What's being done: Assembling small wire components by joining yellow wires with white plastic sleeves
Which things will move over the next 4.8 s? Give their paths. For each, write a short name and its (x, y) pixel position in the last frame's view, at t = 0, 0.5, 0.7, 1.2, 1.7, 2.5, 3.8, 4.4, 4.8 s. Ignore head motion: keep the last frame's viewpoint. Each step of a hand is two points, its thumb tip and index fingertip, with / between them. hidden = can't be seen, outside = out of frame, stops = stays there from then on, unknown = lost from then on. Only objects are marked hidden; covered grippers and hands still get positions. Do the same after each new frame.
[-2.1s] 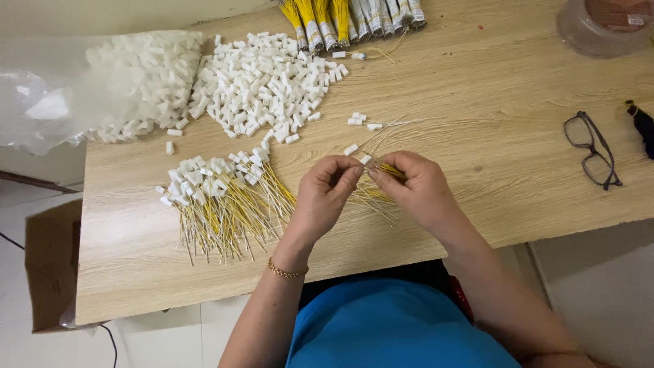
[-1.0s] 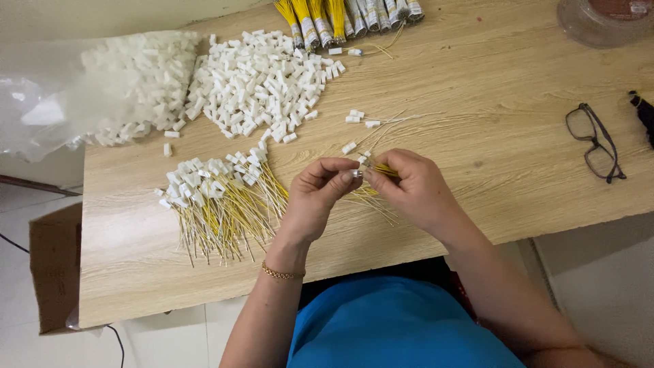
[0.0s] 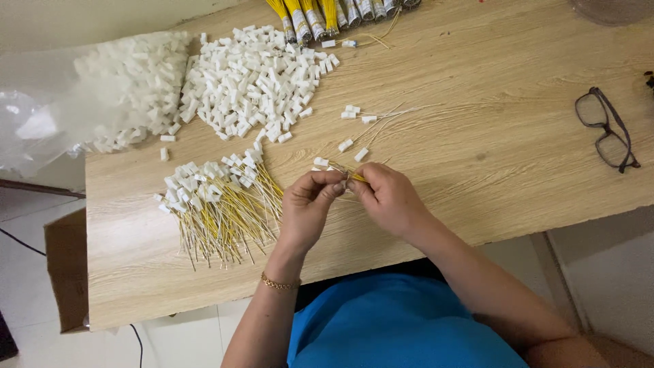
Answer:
bunch of loose yellow wires: (359, 177) (426, 129) (396, 151) (376, 168) (372, 170) (373, 168) (371, 176) stops
white sleeve with wire: (361, 154) (361, 154) (364, 154) (355, 168) (349, 174) (349, 175) (341, 179) stops
left hand: (344, 183)/(342, 175) (356, 170)/(351, 160) (367, 163)/(359, 155) (356, 171)/(357, 160) (347, 176)/(351, 175) (348, 175)/(351, 173) (337, 180)/(342, 165) (328, 167)/(346, 173) (332, 164)/(344, 180)
right hand: (354, 185)/(357, 187) (425, 126)/(417, 132) (396, 153)/(395, 157) (372, 172)/(370, 173) (366, 171)/(366, 174) (361, 170)/(366, 183) (356, 181)/(359, 178) (359, 184)/(360, 183) (353, 180)/(353, 179)

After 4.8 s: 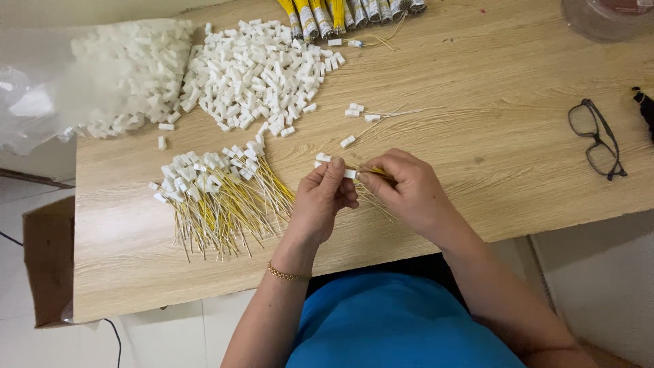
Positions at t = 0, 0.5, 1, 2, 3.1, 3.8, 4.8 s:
bunch of loose yellow wires: (378, 172) (372, 171) (422, 129) (417, 144) (390, 163) (389, 170) (417, 130)
white sleeve with wire: (349, 174) (351, 175) (320, 164) hidden hidden hidden hidden
white sleeve with wire: (347, 141) (347, 141) (347, 141) hidden (354, 169) (356, 170) hidden
left hand: (340, 158)/(349, 174) (343, 164)/(350, 176) (334, 160)/(326, 153) (370, 130)/(375, 120) (346, 166)/(351, 161) (345, 164)/(352, 161) (338, 150)/(334, 140)
right hand: (362, 173)/(362, 172) (363, 173)/(365, 175) (424, 129)/(412, 133) (413, 146)/(410, 147) (373, 168)/(373, 164) (365, 172)/(367, 166) (408, 132)/(397, 138)

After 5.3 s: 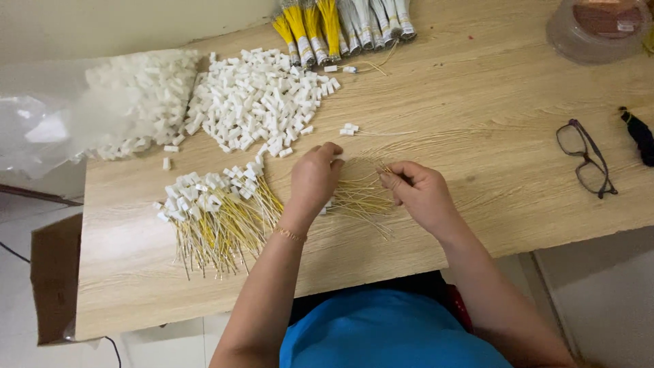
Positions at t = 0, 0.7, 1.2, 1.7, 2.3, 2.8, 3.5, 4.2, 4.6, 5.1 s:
bunch of loose yellow wires: (391, 172) (379, 188) (374, 191) (372, 187) (375, 192) (375, 194) (375, 191) hidden hidden (386, 162)
white sleeve with wire: (339, 165) (346, 186) (343, 191) (340, 189) (342, 189) (341, 190) (343, 190) (320, 175) hidden hidden
left hand: (341, 164)/(340, 153) (342, 186)/(348, 186) (343, 190)/(343, 181) (333, 184)/(336, 177) (337, 186)/(338, 175) (338, 188)/(337, 177) (343, 188)/(344, 177) (339, 173)/(336, 162) (349, 137)/(346, 126) (344, 143)/(338, 135)
right hand: (383, 174)/(382, 178) (365, 184)/(365, 180) (359, 189)/(360, 183) (358, 186)/(358, 189) (356, 196)/(360, 194) (357, 195)/(362, 194) (361, 193)/(362, 192) (354, 179)/(354, 185) (402, 147)/(396, 140) (379, 165)/(381, 162)

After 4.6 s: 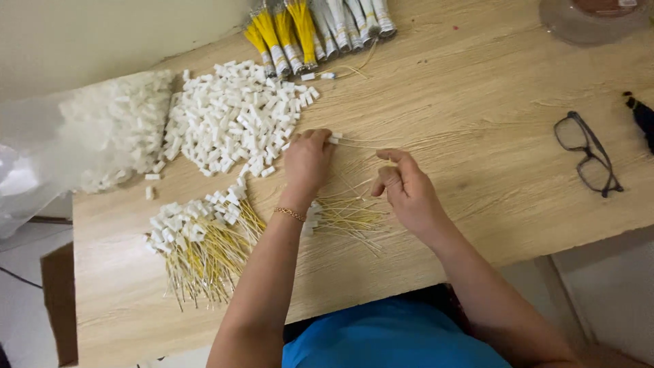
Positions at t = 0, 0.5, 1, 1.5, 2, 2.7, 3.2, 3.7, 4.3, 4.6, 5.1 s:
bunch of loose yellow wires: hidden (368, 184) (374, 189) (374, 199) (352, 218) (349, 218) (345, 216) hidden hidden hidden hidden
white sleeve with wire: (333, 140) (329, 148) (329, 163) (329, 183) (329, 209) (327, 213) (329, 216) (326, 207) hidden hidden hidden
left hand: (334, 149)/(331, 137) (329, 157)/(323, 148) (350, 158)/(346, 145) (327, 179)/(326, 174) (321, 212)/(326, 198) (322, 211)/(322, 197) (324, 211)/(325, 201) (318, 205)/(319, 195) (317, 202)/(317, 192) (330, 152)/(330, 132) (342, 151)/(343, 141)
right hand: (383, 169)/(377, 159) (360, 188)/(363, 184) (367, 191)/(365, 189) (365, 199)/(364, 203) (342, 219)/(343, 225) (341, 221)/(342, 227) (339, 221)/(343, 224) (338, 211)/(337, 220) (369, 184)/(370, 184) (370, 182)/(367, 179) (380, 176)/(380, 177)

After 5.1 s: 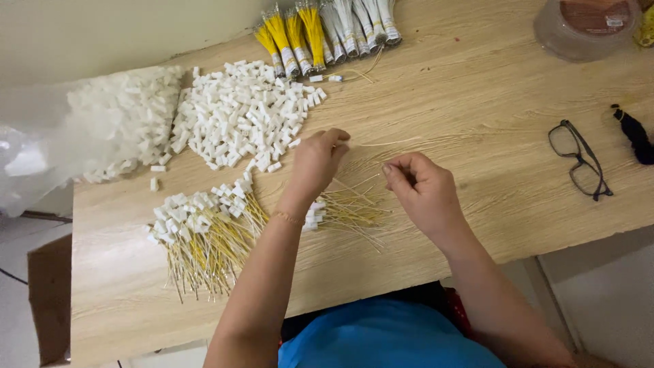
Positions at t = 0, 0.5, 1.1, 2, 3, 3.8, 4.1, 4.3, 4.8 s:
small bunch of sleeved wires: (339, 213) (339, 213) (339, 213) (339, 213) (320, 204) (342, 180) (268, 180) (204, 196) hidden
white sleeve with wire: (340, 143) (330, 201) (333, 205) (336, 204) hidden hidden hidden hidden hidden
left hand: (348, 149)/(349, 139) (323, 196)/(331, 183) (332, 196)/(338, 182) (336, 194)/(338, 186) (177, 254)/(144, 251) (214, 246)/(157, 253) (209, 256)/(179, 253) (206, 263)/(189, 257) (164, 255)/(139, 262)
right hand: (388, 168)/(387, 170) (346, 205)/(350, 208) (345, 209)/(350, 210) (349, 203)/(351, 206) (331, 217)/(340, 205) (352, 203)/(368, 196) (277, 209)/(288, 203) (217, 220)/(226, 212) (224, 220)/(245, 192)

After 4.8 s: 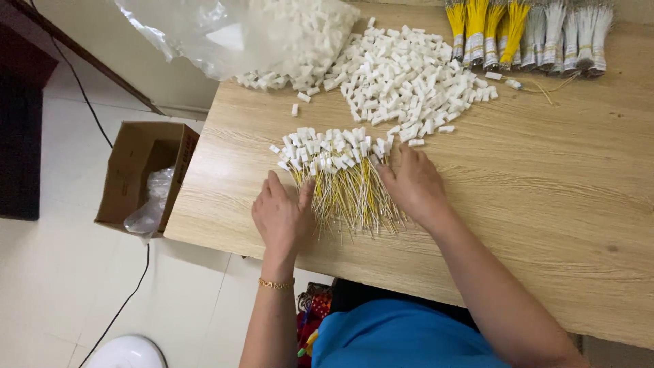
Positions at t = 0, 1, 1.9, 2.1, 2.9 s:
large bunch of sleeved wires: (337, 176) (308, 177) (284, 174) (272, 169) (280, 168)
left hand: (312, 177)/(274, 174) (302, 206)/(291, 183) (313, 186)/(274, 159) (297, 187)/(261, 157) (407, 228)/(406, 188)
right hand: (376, 171)/(399, 154) (321, 214)/(322, 190) (392, 234)/(382, 228) (424, 235)/(415, 228) (541, 149)/(539, 141)

